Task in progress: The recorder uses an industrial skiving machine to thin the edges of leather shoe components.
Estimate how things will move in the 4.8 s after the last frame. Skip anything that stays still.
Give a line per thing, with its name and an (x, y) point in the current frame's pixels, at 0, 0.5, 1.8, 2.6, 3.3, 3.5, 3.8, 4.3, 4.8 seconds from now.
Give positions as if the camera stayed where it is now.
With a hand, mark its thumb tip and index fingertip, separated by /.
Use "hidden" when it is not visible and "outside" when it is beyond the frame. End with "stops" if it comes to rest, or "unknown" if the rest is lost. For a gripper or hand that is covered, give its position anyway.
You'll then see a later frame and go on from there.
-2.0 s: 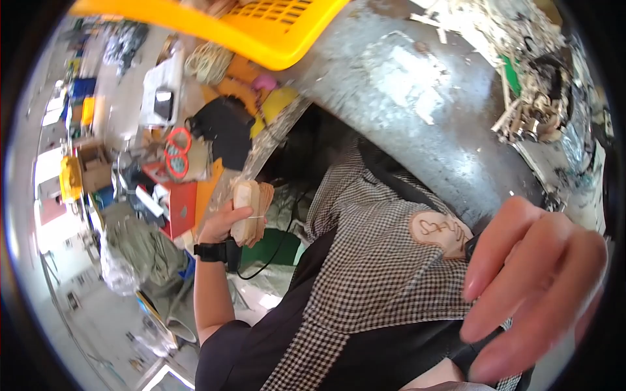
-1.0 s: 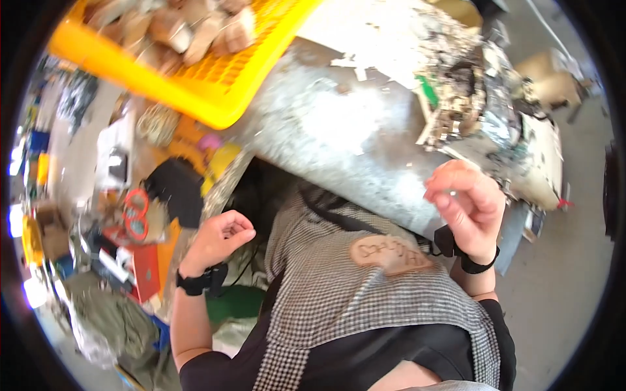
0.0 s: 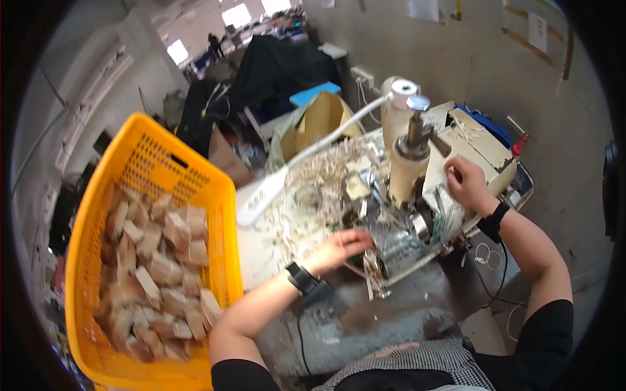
loose pile of leather shavings: hidden hidden hidden (288, 216) (288, 216) (288, 216) (288, 216) (288, 216) (289, 243)
left hand: (367, 245)/(372, 243) (377, 256)/(390, 242) (372, 256)/(364, 257) (297, 147)/(289, 141) (381, 252)/(393, 243) (385, 254)/(395, 245) (383, 253)/(392, 245) (350, 256)/(358, 239) (307, 275)/(289, 233)

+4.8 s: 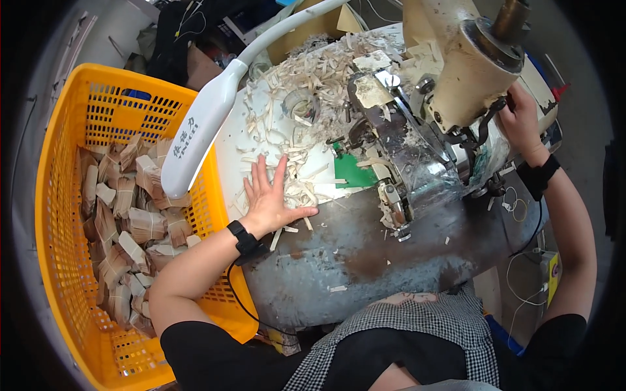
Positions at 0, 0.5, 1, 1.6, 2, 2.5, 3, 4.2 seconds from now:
stack of brown leather pieces: (150, 176) (150, 176) (150, 176) (150, 176) (150, 176) (147, 169) (169, 182) (344, 284)
loose pile of leather shavings: (284, 171) (291, 78) (324, 39) (314, 39) hidden hidden hidden hidden
left hand: (308, 206)/(283, 156) (278, 113)/(271, 88) (342, 71)/(347, 65) (297, 53)/(290, 51) (200, 126)/(196, 125) (183, 167)/(162, 156) (176, 200)/(171, 194) (332, 318)/(340, 274)
right hand: (499, 95)/(496, 87) (501, 95)/(499, 87) (494, 101)/(496, 81) (499, 97)/(499, 91) (492, 88)/(490, 83) (492, 86)/(492, 85) (477, 360)/(457, 330) (444, 351)/(430, 330)

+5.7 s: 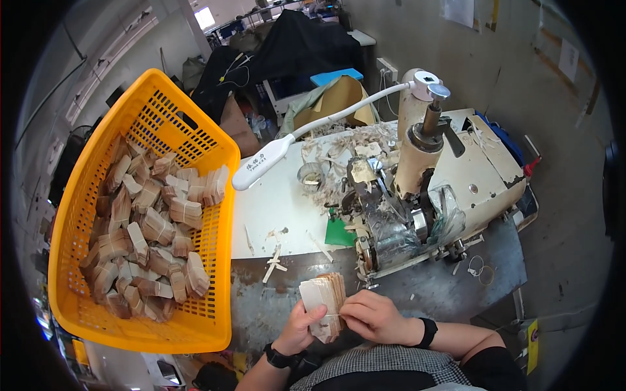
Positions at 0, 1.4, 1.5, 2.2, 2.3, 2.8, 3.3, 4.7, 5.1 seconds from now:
stack of brown leather pieces: (324, 304) (293, 279) (293, 279) (278, 272) (277, 269) (367, 274) (359, 281) (404, 274) (404, 277)
white rubber band: (331, 316) hidden hidden (421, 288) (421, 288) (421, 288) (421, 288) (421, 288) hidden
left hand: (322, 306)/(328, 290) (296, 286)/(289, 259) (295, 285)/(288, 260) (284, 273)/(279, 252) (291, 272)/(285, 248) (358, 263)/(341, 229) (359, 257)/(355, 239) (382, 269)/(403, 246) (387, 262)/(399, 247)
right hand: (345, 320)/(343, 312) (403, 300)/(401, 291) (402, 301)/(400, 292) (395, 308)/(395, 296) (392, 310)/(392, 296) (371, 303)/(375, 285) (368, 311)/(373, 286) (411, 279)/(419, 259) (411, 280)/(419, 264)

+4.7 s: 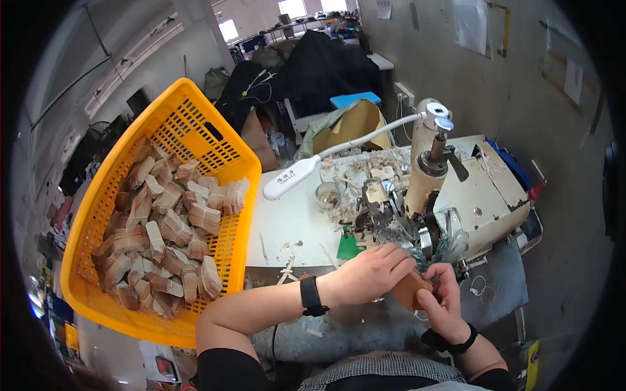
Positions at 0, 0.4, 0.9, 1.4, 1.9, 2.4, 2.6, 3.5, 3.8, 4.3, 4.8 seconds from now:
stack of brown leather pieces: (411, 287) (411, 290) (408, 281) (419, 277) (421, 276) (423, 274) stops

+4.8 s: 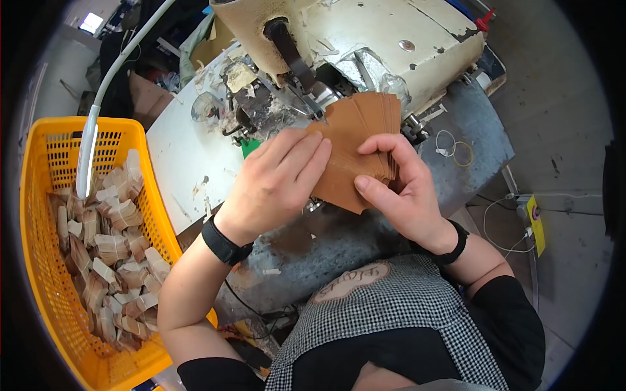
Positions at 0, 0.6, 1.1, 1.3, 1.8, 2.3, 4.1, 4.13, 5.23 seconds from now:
stack of brown leather pieces: (352, 153) (353, 148) (357, 145) (356, 143) (357, 144) (355, 140) (386, 222) (381, 222) (307, 169)
left hand: (306, 174)/(323, 141) (300, 176)/(324, 140) (301, 177)/(324, 141) (302, 176)/(326, 140) (302, 177)/(323, 142) (302, 177)/(323, 144) (370, 237)/(375, 200) (370, 237)/(374, 199) (295, 138)/(290, 150)
right hand: (360, 180)/(365, 150) (360, 177)/(365, 144) (360, 177)/(367, 141) (360, 175)/(366, 138) (363, 176)/(368, 138) (363, 172)/(372, 134) (386, 210)/(380, 186) (383, 206)/(377, 184) (367, 132)/(330, 96)

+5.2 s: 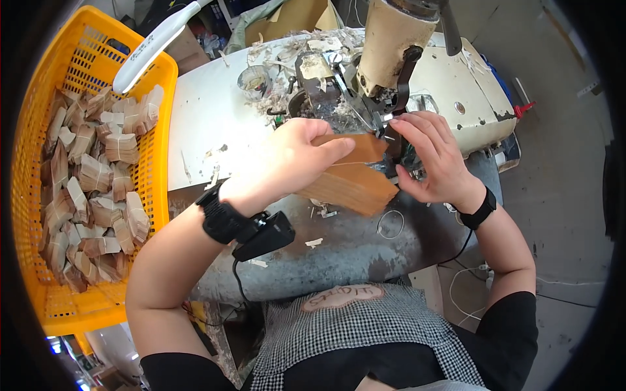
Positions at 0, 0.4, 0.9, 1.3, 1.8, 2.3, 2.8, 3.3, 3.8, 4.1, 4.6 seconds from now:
stack of brown leather pieces: (344, 177) (337, 183) (337, 183) (341, 182) (353, 176) (352, 181) (346, 186) (338, 190) (331, 184) (348, 187) (333, 187)
small bunch of brown leather pieces: hidden (428, 153) (435, 155) (415, 119) (414, 142) (420, 146) (429, 141) (441, 141) (447, 143) (424, 142) (437, 143)
left hand: (348, 145)/(333, 154) (342, 155)/(331, 165) (339, 155)/(328, 162) (340, 155)/(330, 163) (359, 154)/(347, 159) (357, 161)/(344, 165) (347, 162)/(339, 171) (340, 159)/(334, 170) (339, 157)/(332, 163) (350, 163)/(340, 168) (340, 158)/(331, 167)
right hand: (405, 165)/(395, 122) (418, 141)/(415, 123) (417, 135)/(423, 126) (414, 120)/(421, 102) (400, 147)/(409, 128) (408, 149)/(414, 134) (412, 147)/(424, 123) (417, 149)/(434, 128) (415, 148)/(433, 123) (415, 154)/(421, 126) (410, 152)/(427, 130)

